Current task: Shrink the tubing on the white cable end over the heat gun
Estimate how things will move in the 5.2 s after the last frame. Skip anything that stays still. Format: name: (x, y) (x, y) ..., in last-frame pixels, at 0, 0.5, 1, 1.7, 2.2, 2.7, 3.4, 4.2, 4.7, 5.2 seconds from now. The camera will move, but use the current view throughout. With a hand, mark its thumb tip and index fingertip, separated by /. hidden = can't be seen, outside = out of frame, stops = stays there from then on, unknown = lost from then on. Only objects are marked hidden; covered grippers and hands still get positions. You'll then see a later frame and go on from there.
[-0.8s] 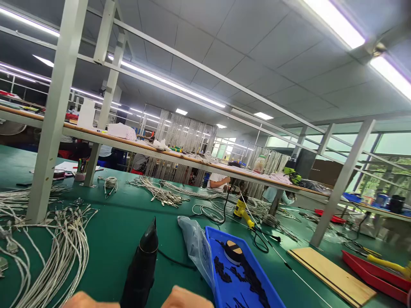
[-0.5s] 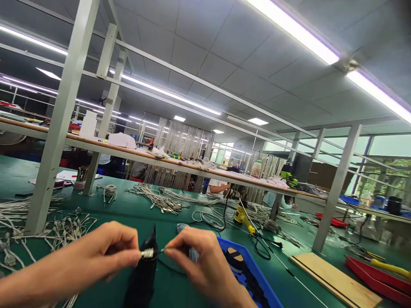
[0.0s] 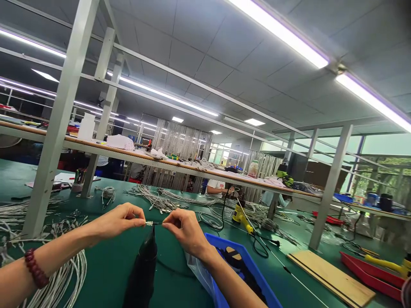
left hand: (151, 221)/(141, 231) (151, 224)/(138, 235) (151, 224)/(137, 237) (151, 225)/(140, 234) (149, 228)/(137, 238) (150, 229)/(138, 236) (148, 233)/(137, 237) (147, 232)/(134, 238) (147, 228)/(138, 236) (150, 228)/(138, 236)
right hand: (164, 224)/(162, 228) (164, 227)/(161, 231) (163, 230)/(161, 233) stops

